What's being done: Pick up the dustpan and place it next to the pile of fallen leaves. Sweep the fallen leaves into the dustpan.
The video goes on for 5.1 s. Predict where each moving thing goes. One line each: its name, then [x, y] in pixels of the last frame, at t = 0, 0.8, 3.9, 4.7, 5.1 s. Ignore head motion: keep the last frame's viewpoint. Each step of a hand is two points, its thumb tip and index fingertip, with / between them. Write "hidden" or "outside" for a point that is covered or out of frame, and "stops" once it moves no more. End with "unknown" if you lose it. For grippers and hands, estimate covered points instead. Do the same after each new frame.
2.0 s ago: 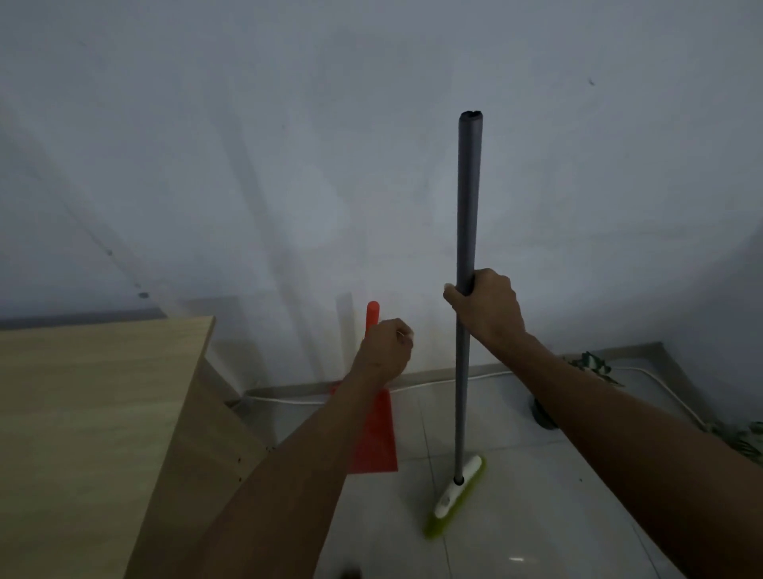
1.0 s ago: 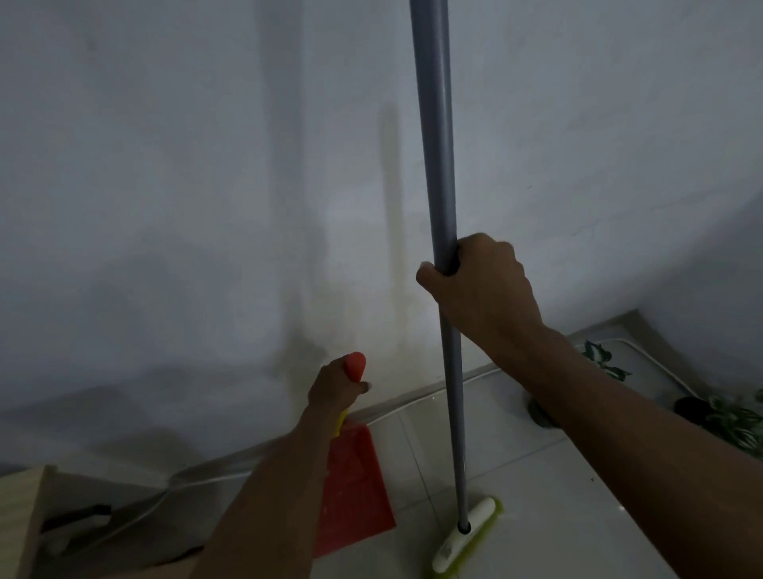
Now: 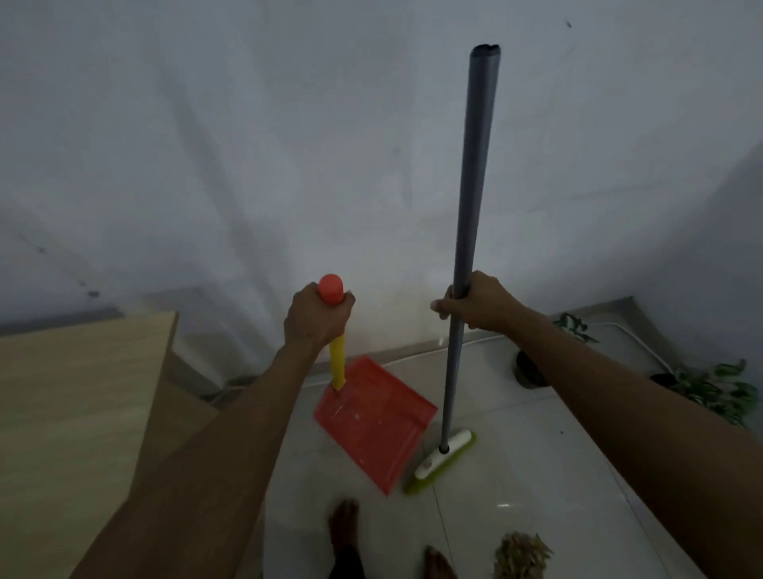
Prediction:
broom with gray handle and green bristles: [455, 334] [576, 559] outside outside outside
red dustpan with yellow handle: [372, 418] outside outside stops
pile of dry leaves: [522, 556] [522, 556] hidden [501, 578] outside
left hand: [352, 291]/[337, 310] [358, 519]/[342, 557] outside unknown
right hand: [433, 306]/[445, 314] outside outside outside outside

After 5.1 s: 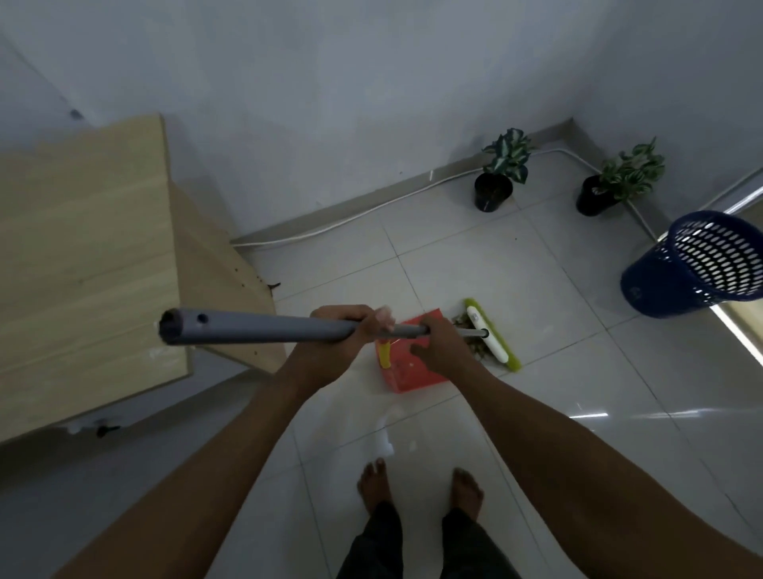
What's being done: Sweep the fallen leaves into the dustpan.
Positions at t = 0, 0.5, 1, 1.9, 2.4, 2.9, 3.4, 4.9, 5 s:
broom with gray handle and green bristles: [411, 331] [468, 345] [448, 376] [469, 402] [433, 413] [434, 399] [415, 416] [381, 437] [391, 433]
pile of dry leaves: [469, 335] [533, 332] [554, 380] [536, 392] [509, 418] [502, 426] [477, 417] [372, 488] [370, 475]
left hand: [384, 309]/[392, 328] [457, 343]/[469, 347] [437, 385]/[444, 387] [457, 412]/[471, 418] [423, 434]/[437, 433] [413, 424]/[428, 418] [397, 448]/[410, 447] [348, 483]/[366, 463] [360, 479]/[374, 467]
right hand: [414, 346]/[418, 334] [481, 350]/[469, 348] [453, 376]/[444, 374] [478, 405]/[468, 401] [442, 409]/[430, 401] [442, 393]/[434, 390] [431, 408]/[418, 402] [405, 420]/[395, 414] [414, 417]/[404, 408]

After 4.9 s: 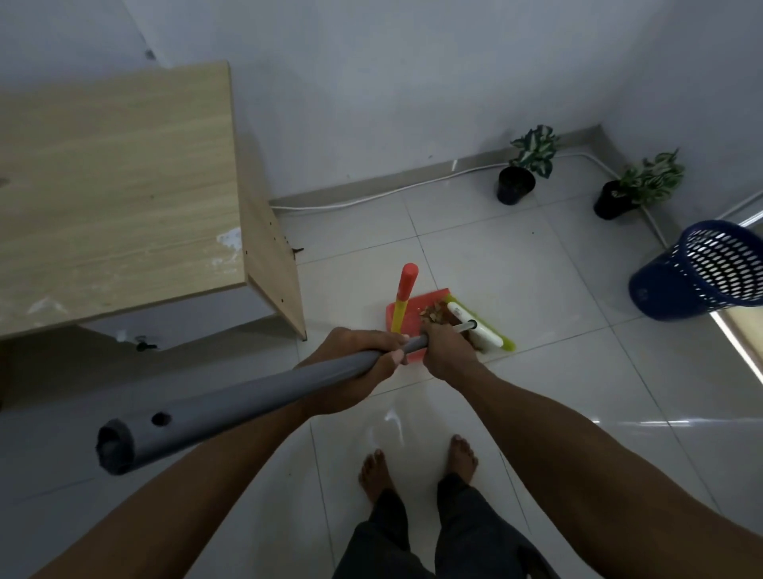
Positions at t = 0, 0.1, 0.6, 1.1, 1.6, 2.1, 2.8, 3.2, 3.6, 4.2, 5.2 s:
broom with gray handle and green bristles: [415, 344] [423, 344] [449, 371] [418, 366] [405, 366] [437, 330] [468, 351] [480, 327] [514, 285] [599, 237] [593, 236]
red dustpan with yellow handle: [414, 320] [414, 320] [414, 320] [414, 320] [414, 320] [414, 320] [414, 320] [414, 320] [414, 320] [429, 323] [414, 320]
pile of dry leaves: [439, 315] [435, 312] [460, 312] [448, 317] [451, 324] [478, 296] [511, 298] [524, 303] [524, 303] [480, 295] [451, 300]
left hand: [399, 349]/[410, 344] [407, 352]/[416, 350] [437, 367]/[446, 371] [401, 369]/[414, 371] [384, 368]/[401, 369] [424, 330]/[431, 331] [469, 348]/[473, 353] [487, 311]/[499, 321] [511, 280]/[498, 268] [424, 275]/[402, 256] [380, 271]/[375, 261]
right hand: [430, 346]/[421, 342] [437, 346]/[428, 339] [461, 382]/[452, 376] [437, 373]/[426, 366] [424, 370]/[412, 363] [448, 333]/[439, 328] [478, 359]/[465, 350] [463, 342]/[470, 337] [503, 290]/[507, 296] [576, 242]/[580, 245] [578, 231]/[582, 235]

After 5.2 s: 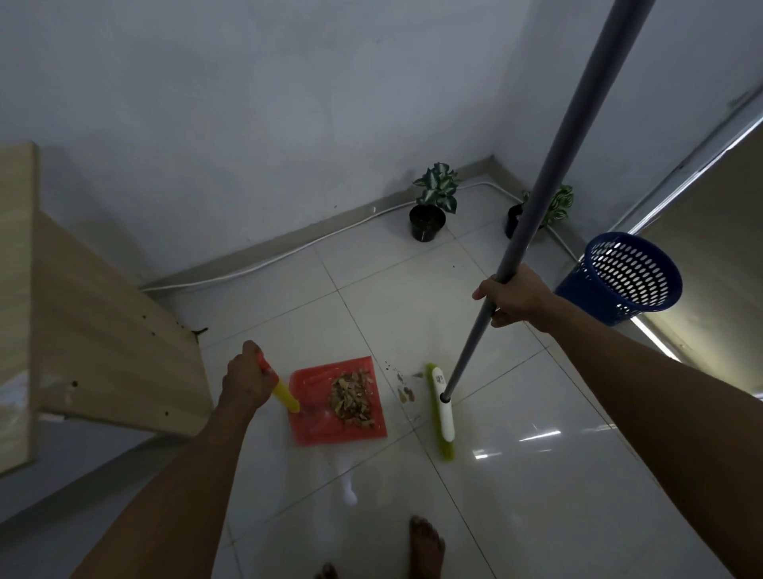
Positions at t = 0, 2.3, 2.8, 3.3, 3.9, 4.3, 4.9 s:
broom with gray handle and green bristles: [495, 296] [310, 523] [330, 522] outside [312, 526] [315, 517] [305, 566]
red dustpan with yellow handle: [335, 402] [296, 456] stops
pile of dry leaves: [353, 399] [315, 459] [315, 459] [315, 468] [306, 469] [318, 454] [300, 491]
right hand: [477, 292]/[483, 295] [315, 523]/[316, 540] [331, 526]/[326, 531] outside [324, 508]/[321, 515] [320, 518]/[319, 528] [328, 529]/[326, 535]

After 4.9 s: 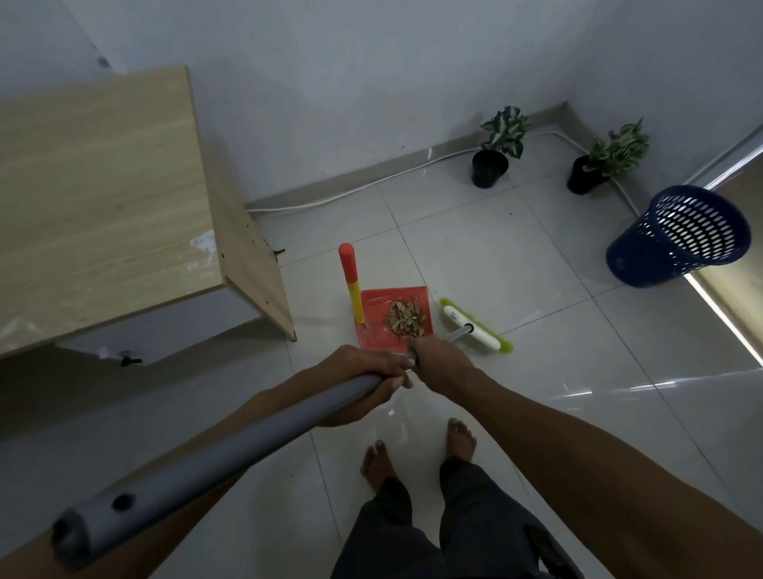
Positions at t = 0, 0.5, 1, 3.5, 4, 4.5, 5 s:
broom with gray handle and green bristles: [409, 359] [374, 363] [383, 350] [380, 370] [365, 347] [443, 254] [496, 230]
right hand: [414, 359]/[412, 363] [379, 364]/[378, 365] [388, 353]/[384, 355] [390, 370]/[385, 370] [370, 354]/[367, 353] [426, 282]/[433, 279] [478, 258]/[479, 242]

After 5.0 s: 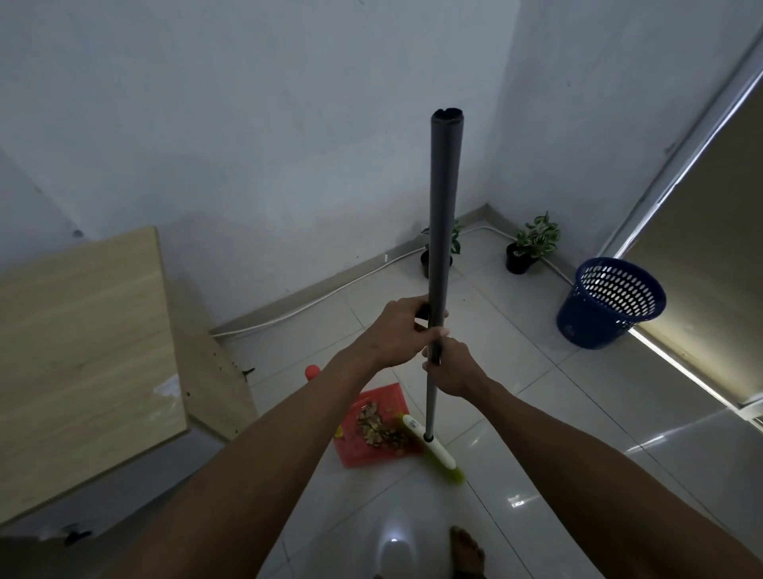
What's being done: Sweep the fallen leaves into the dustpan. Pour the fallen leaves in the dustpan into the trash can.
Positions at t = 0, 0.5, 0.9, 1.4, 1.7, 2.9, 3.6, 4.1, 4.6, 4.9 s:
broom with gray handle and green bristles: [435, 338] [435, 337] [434, 324] [442, 280] [436, 266] [573, 289] [725, 276] [736, 254] [741, 260] [747, 269]
red dustpan with yellow handle: [370, 426] [370, 426] [370, 426] [370, 426] [370, 413] [407, 380] [556, 277] [616, 216] [653, 215] [649, 225]
pile of dry leaves: [380, 427] [380, 427] [380, 427] [380, 427] [378, 422] [407, 394] [546, 298] [608, 240] [639, 236] [631, 247]
left hand: [446, 328]/[445, 311] [446, 319]/[442, 305] [385, 320]/[381, 309] [333, 353]/[318, 347] [324, 366]/[314, 361] [406, 280]/[399, 292] [587, 151]/[582, 161] [657, 97]/[653, 102] [713, 113]/[715, 115] [732, 145]/[723, 149]
right hand: [428, 362]/[427, 347] [427, 354]/[425, 347] [429, 337]/[424, 334] [434, 283]/[435, 281] [428, 267]/[431, 265] [553, 291]/[555, 292] [700, 279]/[698, 282] [714, 254]/[713, 258] [719, 258]/[717, 260] [726, 265]/[725, 267]

